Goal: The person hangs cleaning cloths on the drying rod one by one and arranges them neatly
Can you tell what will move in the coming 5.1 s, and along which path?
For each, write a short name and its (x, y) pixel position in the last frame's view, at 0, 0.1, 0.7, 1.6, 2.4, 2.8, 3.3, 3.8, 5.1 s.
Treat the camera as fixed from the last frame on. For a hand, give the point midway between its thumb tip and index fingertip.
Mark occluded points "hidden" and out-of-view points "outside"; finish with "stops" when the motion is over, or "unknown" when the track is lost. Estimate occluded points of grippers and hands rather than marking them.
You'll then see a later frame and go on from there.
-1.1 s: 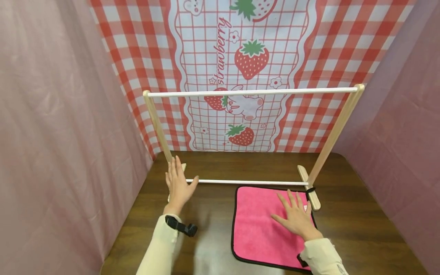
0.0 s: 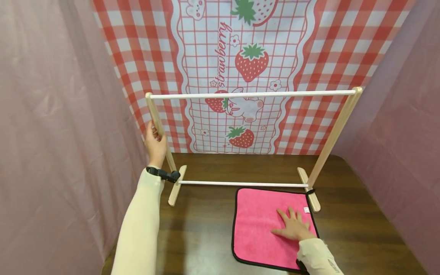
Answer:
pink cleaning cloth with black trim: (272, 228) (272, 228) (273, 228) (271, 222) (274, 200) (278, 183) (281, 157) (280, 121) (267, 95)
right hand: (277, 218) (278, 219) (277, 220) (283, 220) (284, 194) (288, 178) (293, 154) (297, 114) (275, 78)

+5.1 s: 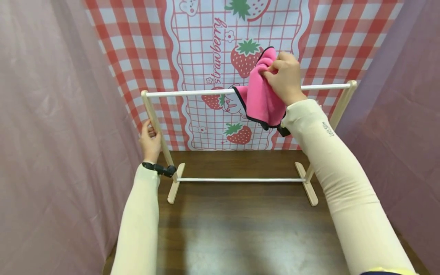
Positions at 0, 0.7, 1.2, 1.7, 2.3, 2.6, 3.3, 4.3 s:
pink cleaning cloth with black trim: (263, 90) (263, 101) (263, 102) (263, 102) (269, 100) (270, 100) (272, 99) (261, 108)
left hand: (161, 126) (165, 127) (232, 120) (246, 117) (245, 112) (246, 112) (238, 98) (213, 97)
right hand: (270, 73) (272, 84) (273, 85) (273, 84) (301, 69) (310, 89) (312, 88) (314, 99)

